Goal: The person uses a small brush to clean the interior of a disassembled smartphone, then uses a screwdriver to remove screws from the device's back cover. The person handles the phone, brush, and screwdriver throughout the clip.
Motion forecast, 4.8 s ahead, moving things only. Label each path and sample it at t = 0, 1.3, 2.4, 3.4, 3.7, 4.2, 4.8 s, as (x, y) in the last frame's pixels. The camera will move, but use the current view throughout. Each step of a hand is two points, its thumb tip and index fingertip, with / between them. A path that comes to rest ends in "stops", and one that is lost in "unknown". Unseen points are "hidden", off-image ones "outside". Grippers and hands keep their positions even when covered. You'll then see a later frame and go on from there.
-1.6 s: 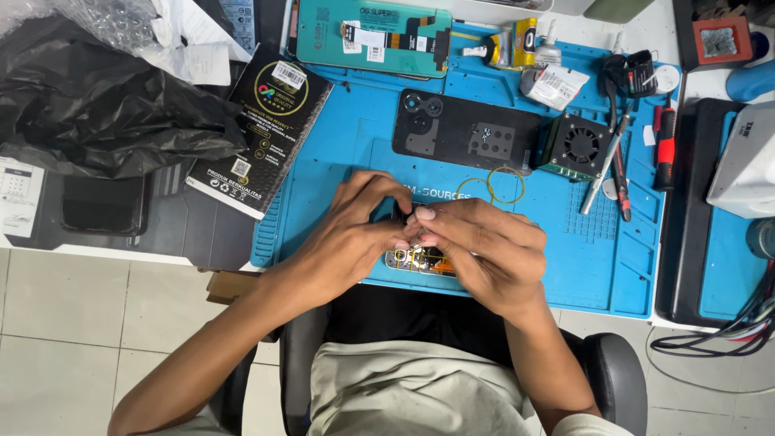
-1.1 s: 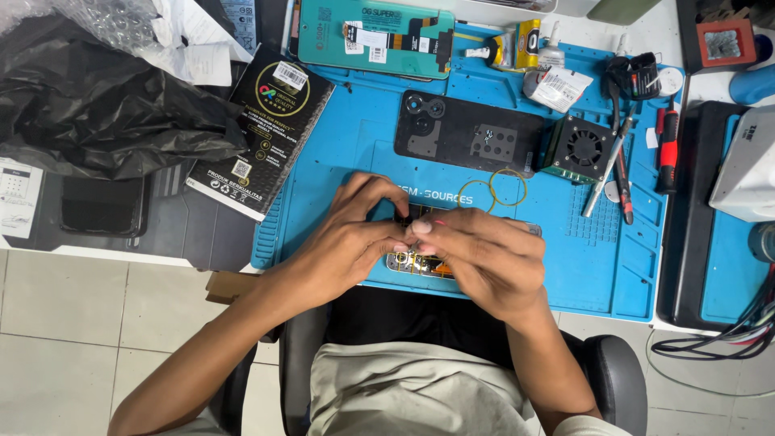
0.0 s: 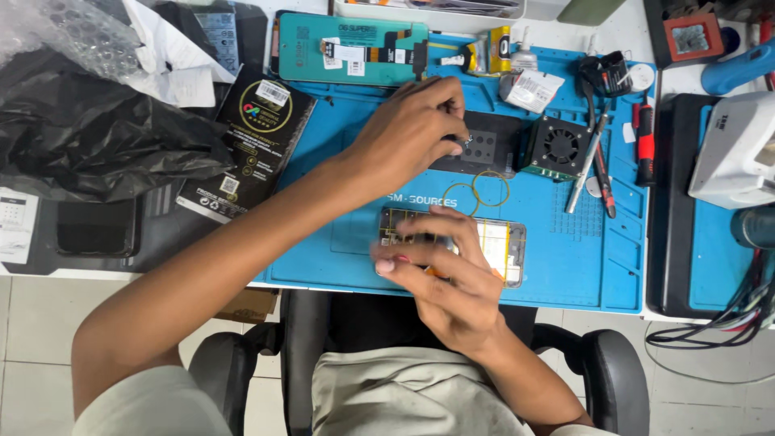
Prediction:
silver precision screwdriver with red cap: (400, 256) (521, 220) (464, 253) (477, 255) (463, 251) (453, 249) (479, 257)
left hand: (458, 155)/(461, 143) (419, 187)/(425, 173) (404, 267)/(412, 234) (410, 269)/(421, 228) (412, 271)/(420, 233) (405, 267)/(409, 244) (406, 269)/(409, 238)
right hand: (391, 278)/(386, 261) (535, 220)/(583, 205) (472, 253)/(493, 230) (485, 259)/(512, 231) (476, 241)/(491, 226) (464, 235)/(477, 220) (486, 251)/(518, 233)

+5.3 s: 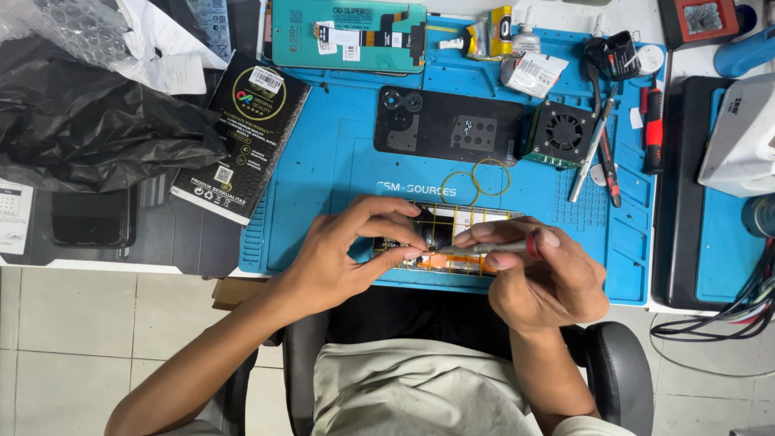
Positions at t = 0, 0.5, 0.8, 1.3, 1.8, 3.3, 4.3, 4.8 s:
silver precision screwdriver with red cap: (492, 247) (497, 264) (485, 254) (428, 246) (421, 245) (410, 275) (425, 252) (404, 245)
left hand: (410, 253)/(410, 211) (417, 249)/(407, 210) (411, 252)/(406, 215) (369, 205)/(373, 179) (379, 205)/(382, 193) (453, 133)/(456, 125) (381, 265)/(374, 234) (386, 266)/(382, 227)
right hand: (502, 247)/(542, 227) (499, 281)/(555, 266) (494, 258)/(530, 241) (420, 257)/(427, 241) (411, 259)/(418, 239) (398, 301)/(396, 283) (429, 243)/(444, 232) (403, 247)/(411, 220)

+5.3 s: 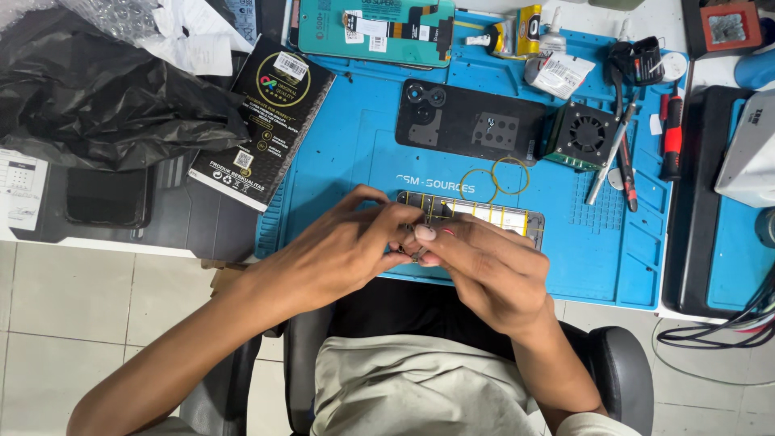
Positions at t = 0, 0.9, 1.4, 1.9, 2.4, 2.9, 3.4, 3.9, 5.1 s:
silver precision screwdriver with red cap: (431, 239) (427, 244) (419, 276) (416, 269) (419, 263) (545, 249) (526, 249) (434, 245) (406, 274)
left hand: (411, 263)/(414, 218) (407, 262)/(418, 215) (444, 146)/(438, 137) (487, 138)/(478, 128) (458, 156)/(452, 150) (452, 234)/(441, 198) (437, 235)/(429, 204) (389, 254)/(387, 247) (477, 123)/(485, 121)
right hand: (426, 245)/(432, 230) (417, 258)/(419, 239) (400, 303)/(407, 287) (404, 292)/(407, 281) (431, 281)/(424, 271) (578, 252)/(640, 247) (542, 248)/(597, 239) (434, 241)/(434, 227) (377, 297)/(386, 277)

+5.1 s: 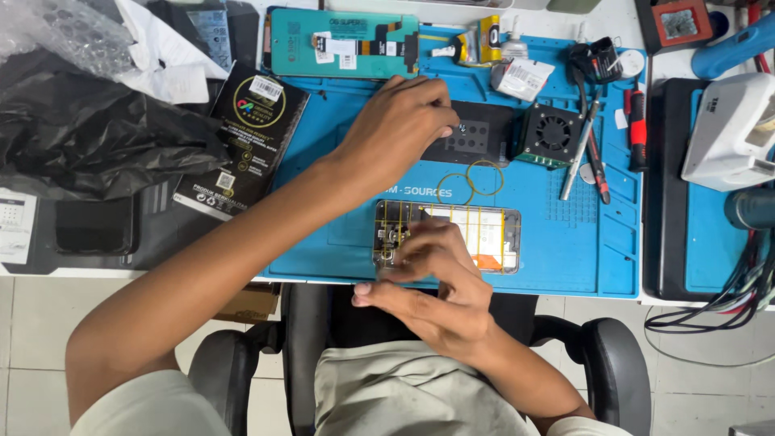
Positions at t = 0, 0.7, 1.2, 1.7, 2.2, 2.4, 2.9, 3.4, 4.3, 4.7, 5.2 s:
silver precision screwdriver with red cap: (380, 277) (452, 254) (518, 207) (500, 208) (486, 214) (502, 213) (559, 207) (537, 210) (544, 202) (543, 200) (601, 209)
left hand: (444, 132)/(451, 129) (449, 125)/(442, 123) (406, 150)/(399, 145) (410, 205)/(385, 188) (406, 215)/(372, 181) (420, 213)/(388, 179) (508, 216)/(504, 187) (499, 219)/(503, 193) (401, 163)/(398, 164) (422, 176)/(417, 169) (518, 227)/(543, 189)
right hand: (355, 303)/(359, 281) (469, 252)/(478, 242) (525, 209)/(568, 188) (524, 209)/(574, 186) (503, 212)/(547, 192) (524, 211)/(568, 196) (580, 197)/(602, 185) (554, 203)/(556, 184) (544, 202)/(553, 180) (558, 190)/(569, 164) (632, 208)/(680, 188)

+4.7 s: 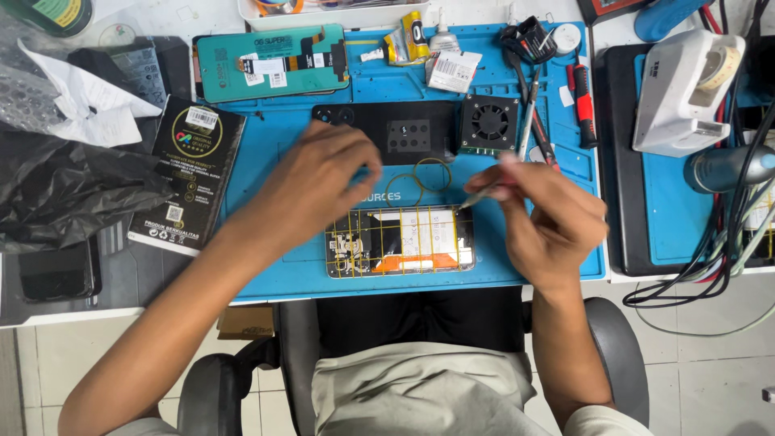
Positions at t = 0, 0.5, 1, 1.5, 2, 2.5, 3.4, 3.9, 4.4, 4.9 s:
silver precision screwdriver with red cap: (486, 191) (545, 193) (533, 191) (539, 192) (521, 189) (520, 185) (498, 197) stops
left hand: (373, 181)/(366, 175) (473, 220)/(489, 179) (484, 216)/(506, 171) (483, 207)/(515, 167) (476, 211)/(521, 152) (468, 190)/(499, 166) (448, 186)/(482, 157) (387, 132)/(386, 118) (401, 146)/(398, 138) (409, 135)/(406, 138)
right hand: (502, 179)/(502, 153) (578, 187)/(615, 162) (555, 176)/(571, 152) (567, 172)/(585, 152) (544, 170)/(550, 149) (532, 169)/(542, 149) (500, 184)/(507, 162) (494, 190)/(501, 175) (500, 190)/(501, 172) (473, 202)/(498, 172)

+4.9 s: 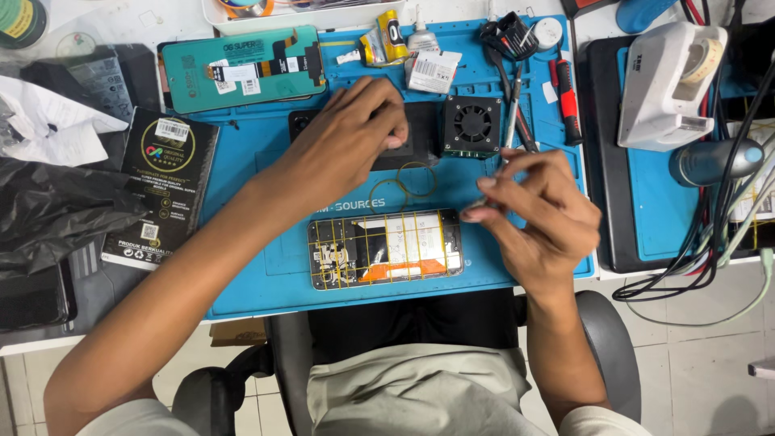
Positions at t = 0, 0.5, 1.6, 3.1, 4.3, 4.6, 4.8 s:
silver precision screwdriver with red cap: (481, 202) (468, 206) (531, 208) (476, 239) (484, 226) (513, 211) (530, 210)
left hand: (392, 138)/(389, 141) (442, 197)/(449, 162) (455, 211)/(453, 177) (402, 138)/(397, 123) (391, 128)/(387, 133) (389, 134)/(384, 142) (392, 136)/(386, 137)
right hand: (459, 206)/(483, 176) (475, 197)/(476, 188) (566, 199)/(600, 184) (466, 242)/(491, 219) (493, 211)/(496, 203) (524, 201)/(540, 181) (551, 206)/(572, 185)

